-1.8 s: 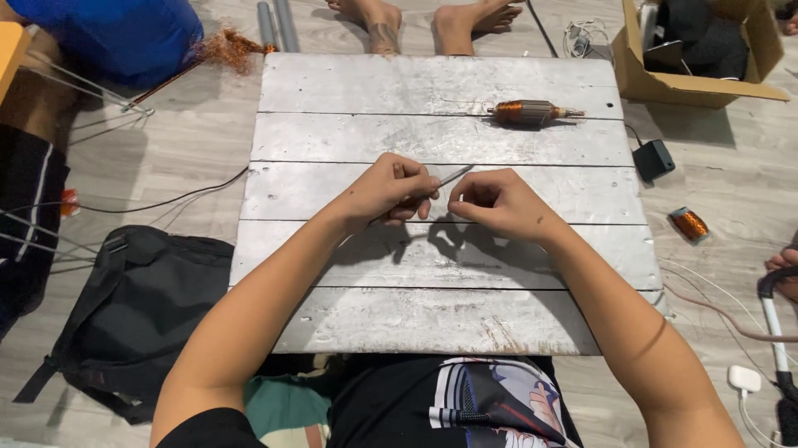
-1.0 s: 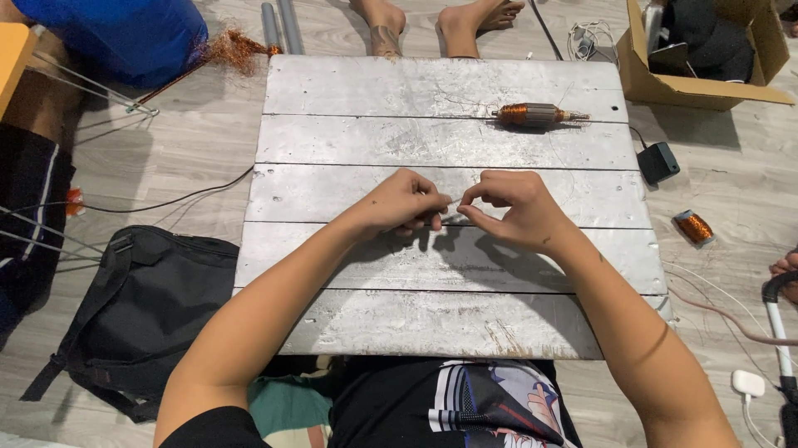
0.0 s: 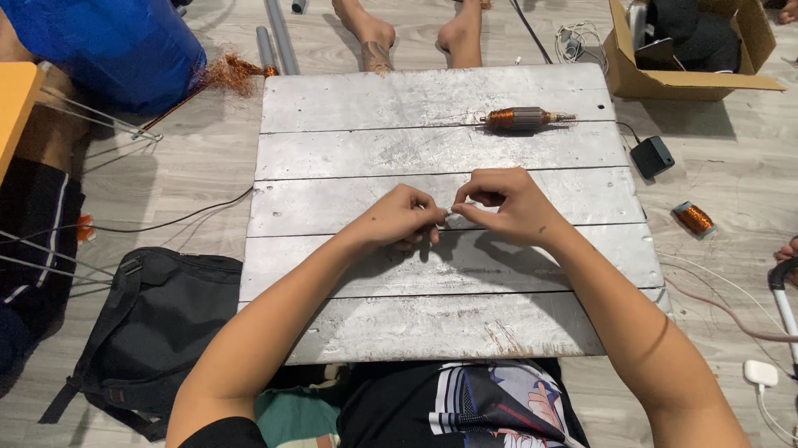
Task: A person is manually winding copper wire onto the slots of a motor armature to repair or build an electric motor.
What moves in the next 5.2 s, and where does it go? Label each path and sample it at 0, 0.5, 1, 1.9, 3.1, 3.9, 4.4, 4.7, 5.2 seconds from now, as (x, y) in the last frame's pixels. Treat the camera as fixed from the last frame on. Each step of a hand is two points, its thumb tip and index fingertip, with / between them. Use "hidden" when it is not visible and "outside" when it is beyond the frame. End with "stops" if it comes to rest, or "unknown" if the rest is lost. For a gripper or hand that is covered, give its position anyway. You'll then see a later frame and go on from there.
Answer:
thin gray rod: (446, 213) (451, 219) (447, 217) (452, 233) (440, 192) (445, 224) (452, 232) (451, 242) (445, 188)
left hand: (445, 217)/(442, 231) (444, 218)/(434, 236) (443, 218)/(439, 232) (451, 244)/(442, 256) (431, 198)/(430, 210) (444, 216)/(441, 228) (446, 240)/(442, 254) (443, 250)/(442, 264) (433, 194)/(434, 212)
right hand: (459, 204)/(460, 205) (453, 215)/(452, 209) (458, 211)/(463, 210) (456, 210)/(460, 211) (456, 217)/(451, 214) (458, 218)/(457, 216) (454, 223)/(449, 218) (454, 215)/(452, 216) (458, 215)/(455, 211)

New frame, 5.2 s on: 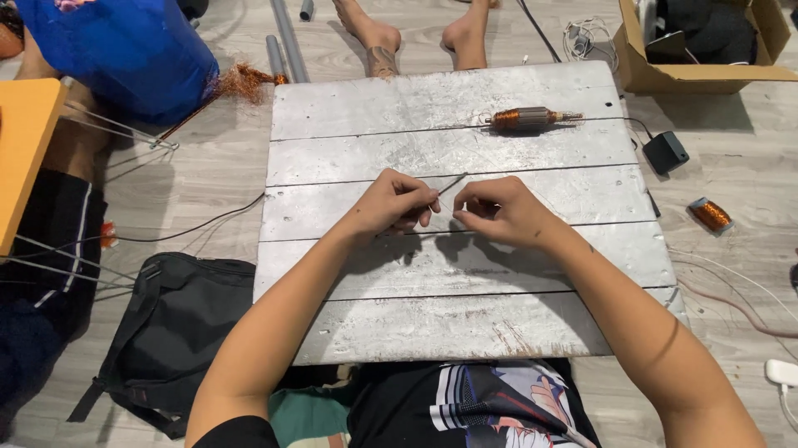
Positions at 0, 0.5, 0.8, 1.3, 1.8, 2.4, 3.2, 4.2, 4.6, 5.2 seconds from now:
thin gray rod: (445, 188) (456, 232) (442, 191) (462, 251) (443, 187) (453, 221) (445, 211) (438, 209) (457, 250) (440, 196)
left hand: (433, 194)/(435, 211) (449, 236)/(447, 257) (433, 197)/(440, 213) (450, 254)/(454, 272) (430, 199)/(439, 212) (447, 228)/(451, 242) (435, 216)/(441, 232) (426, 212)/(428, 229) (442, 252)/(444, 267) (426, 208)/(433, 223)
right hand: (459, 214)/(456, 210) (460, 209)/(462, 209) (460, 220)/(460, 220) (463, 207)/(463, 206) (463, 223)/(471, 228) (461, 194)/(463, 195) (464, 208)/(458, 201) (455, 224)/(454, 221) (460, 210)/(461, 208) (453, 229)/(454, 228)

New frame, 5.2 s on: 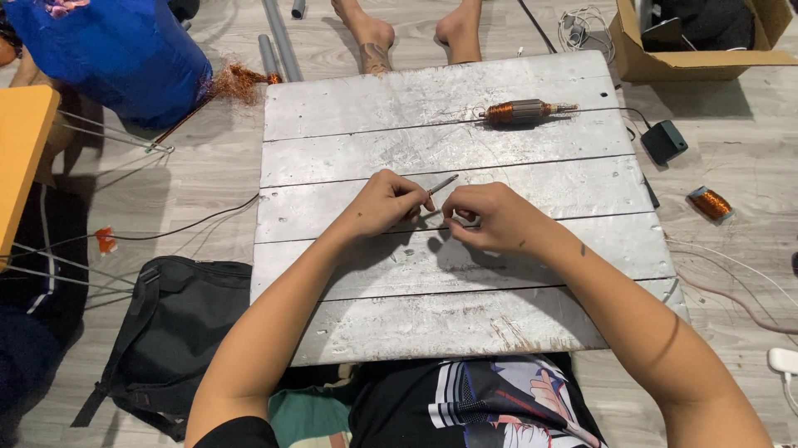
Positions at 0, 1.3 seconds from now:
left hand: (422, 201)/(430, 217) (427, 183)/(426, 177)

